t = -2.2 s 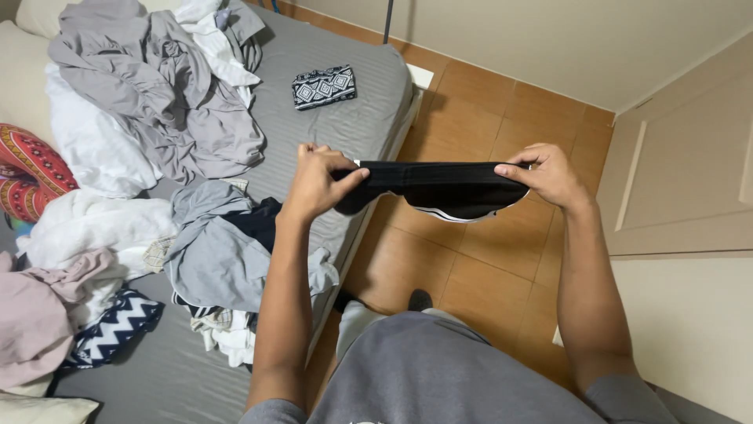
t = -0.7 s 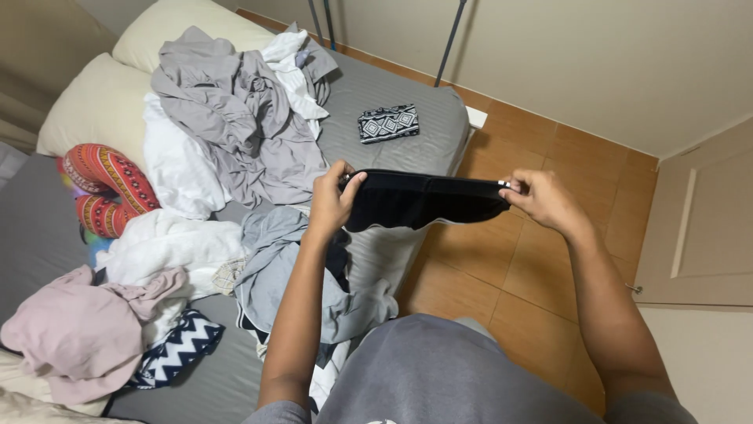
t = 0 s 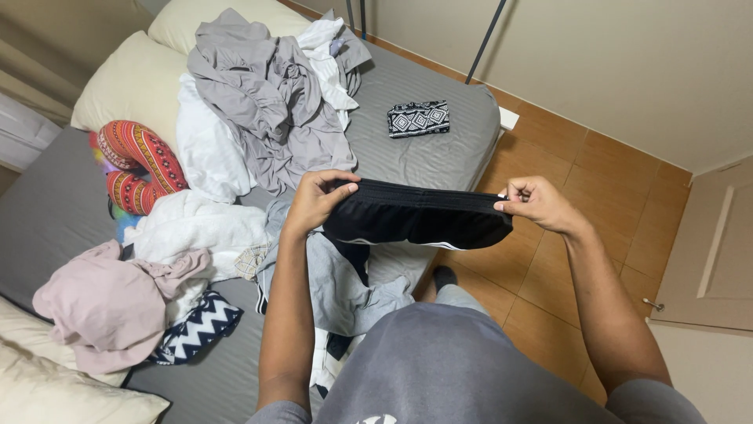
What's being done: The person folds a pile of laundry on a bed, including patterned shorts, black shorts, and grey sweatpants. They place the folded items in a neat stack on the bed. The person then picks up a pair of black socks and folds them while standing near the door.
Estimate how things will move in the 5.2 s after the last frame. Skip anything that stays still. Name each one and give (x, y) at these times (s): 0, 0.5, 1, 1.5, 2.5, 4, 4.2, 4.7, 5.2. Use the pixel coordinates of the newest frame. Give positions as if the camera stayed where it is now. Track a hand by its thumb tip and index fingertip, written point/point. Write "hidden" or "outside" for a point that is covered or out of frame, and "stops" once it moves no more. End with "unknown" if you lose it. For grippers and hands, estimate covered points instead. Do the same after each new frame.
black shorts with white stripes: (421, 214) (423, 202) (418, 209) (426, 232) (401, 220) (408, 198) (409, 199) (401, 203) (403, 206)
left hand: (354, 186)/(358, 178) (340, 177)/(336, 177) (375, 174)/(368, 173) (425, 195)/(419, 188) (390, 215)/(391, 205) (397, 235)/(398, 231) (406, 219)/(394, 213) (414, 207)/(402, 196) (395, 230)/(380, 228)
right hand: (497, 205)/(523, 207) (510, 185)/(519, 175) (493, 228)/(470, 208) (433, 209)/(431, 197) (422, 228)/(419, 192) (420, 219)/(423, 209) (428, 187)/(439, 180) (413, 190)/(420, 186) (425, 208)/(431, 211)

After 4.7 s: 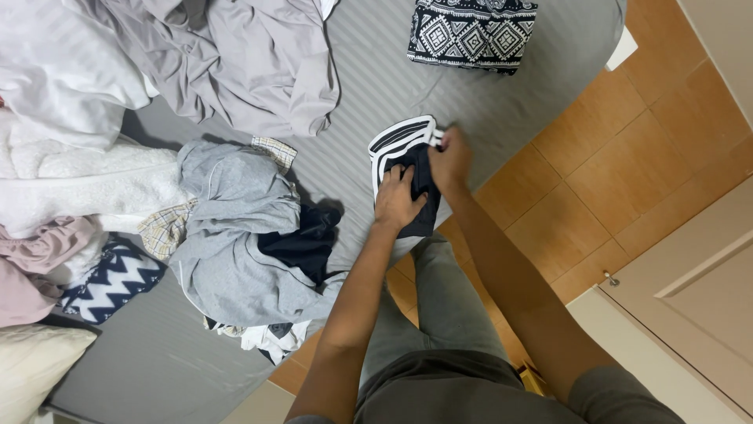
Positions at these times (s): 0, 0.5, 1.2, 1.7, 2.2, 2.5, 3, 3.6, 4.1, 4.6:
black shorts with white stripes: (407, 172) (409, 172) (412, 168) (407, 166) (409, 143) (411, 140) (470, 93) (490, 35) (479, 41) (457, 30)
left hand: (425, 197)/(411, 166) (388, 214)/(368, 203) (396, 210)/(382, 204) (394, 218)/(389, 201) (382, 127)/(377, 129) (389, 134)/(363, 137) (445, 72)/(432, 77) (480, 63)/(476, 6) (474, 71)/(467, 18) (432, 138)/(401, 90)
right hand: (431, 144)/(443, 143) (439, 183)/(447, 186) (433, 205)/(452, 199) (423, 211)/(428, 195) (429, 122)/(438, 131) (429, 128)/(445, 123) (492, 84)/(500, 89) (484, 53)/(508, 11) (476, 65)/(494, 21) (472, 116)/(506, 80)

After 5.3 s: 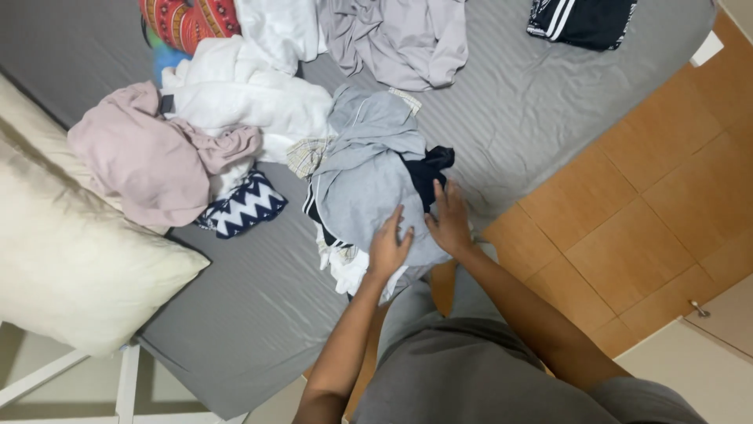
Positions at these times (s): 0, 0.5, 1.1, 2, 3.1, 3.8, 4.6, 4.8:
plain black shorts: (428, 172) (416, 177) (413, 177) (412, 176) (645, 417) outside (472, 284) (472, 282)
left hand: (413, 231)/(400, 202) (364, 245)/(360, 234) (374, 245)/(372, 235) (387, 251)/(386, 237) (612, 316)/(563, 304) (626, 413)/(584, 399) (433, 228)/(418, 223) (436, 225)/(422, 219)
right hand: (425, 214)/(438, 180) (418, 189)/(440, 170) (430, 137)/(426, 135) (455, 151)/(456, 143) outside outside (551, 236)/(554, 230) (554, 235)/(556, 231)

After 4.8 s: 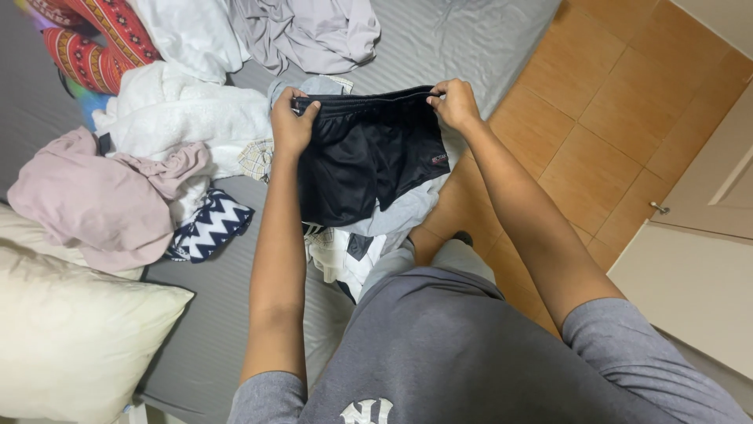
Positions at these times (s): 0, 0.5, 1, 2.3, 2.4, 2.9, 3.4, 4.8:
plain black shorts: (368, 153) (369, 150) (374, 144) (428, 139) (449, 143) (566, 233) (556, 259) (496, 161)
left hand: (317, 103)/(304, 101) (324, 98)/(310, 95) (331, 96)/(319, 92) (378, 111)/(362, 110) (401, 117)/(387, 116) (547, 178)/(545, 167) (589, 221)/(601, 203) (465, 132)/(480, 102)
right hand: (430, 99)/(432, 97) (436, 97)/(438, 91) (439, 98)/(441, 93) (534, 108)/(542, 108) (552, 123)/(559, 127) (604, 211)/(598, 202) (603, 242)/(618, 227) (544, 148)/(584, 123)

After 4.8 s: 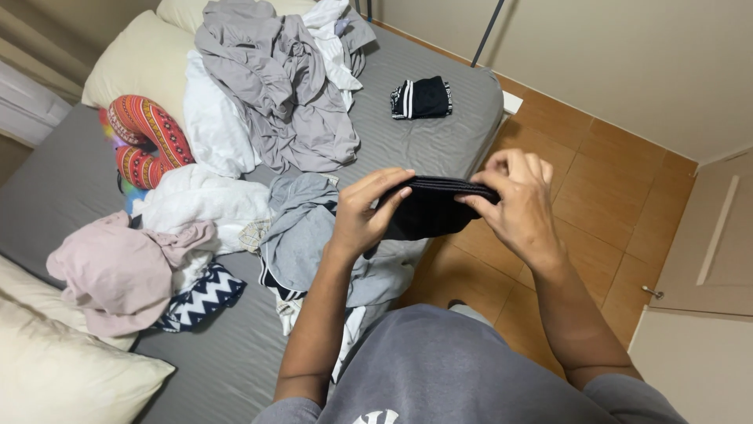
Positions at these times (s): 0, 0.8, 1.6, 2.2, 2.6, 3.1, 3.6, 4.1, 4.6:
plain black shorts: (429, 207) (508, 253) (402, 116) (405, 182) (402, 183) (391, 189) (389, 191) stops
left hand: (407, 191)/(409, 171) (467, 244)/(461, 223) (370, 129)/(363, 118) (392, 231)/(393, 228) (394, 232)/(389, 224) (419, 235)/(404, 218) (419, 231)/(401, 217) (412, 212)/(394, 203) (427, 216)/(409, 207)
right hand: (460, 198)/(475, 178) (536, 233)/(529, 218) (427, 117)/(427, 103) (435, 228)/(427, 222) (434, 178)/(436, 176) (422, 164)/(427, 162) (422, 173)/(432, 168) (420, 177)/(429, 174) (401, 181)/(405, 179)

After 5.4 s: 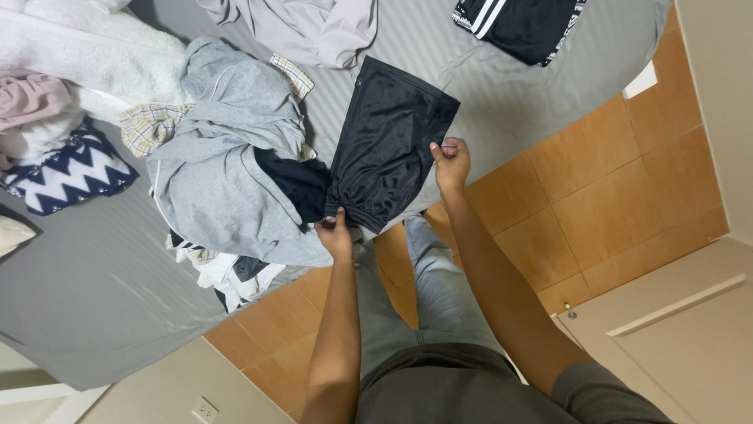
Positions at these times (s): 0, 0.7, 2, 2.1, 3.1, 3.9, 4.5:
plain black shorts: (387, 144) (393, 139) (391, 124) (391, 124) (393, 114) (394, 143) (402, 122)
left hand: (340, 208)/(329, 214) (349, 208)/(348, 208) (360, 158)/(350, 138) (362, 152)/(351, 137) (361, 126)/(334, 114) (350, 159)/(351, 169) (373, 102)/(347, 93)
right hand: (432, 143)/(443, 140) (392, 206)/(400, 209) (404, 165)/(415, 156) (403, 163)/(416, 156) (409, 145)/(426, 141) (432, 178)/(445, 178) (436, 126)/(450, 110)

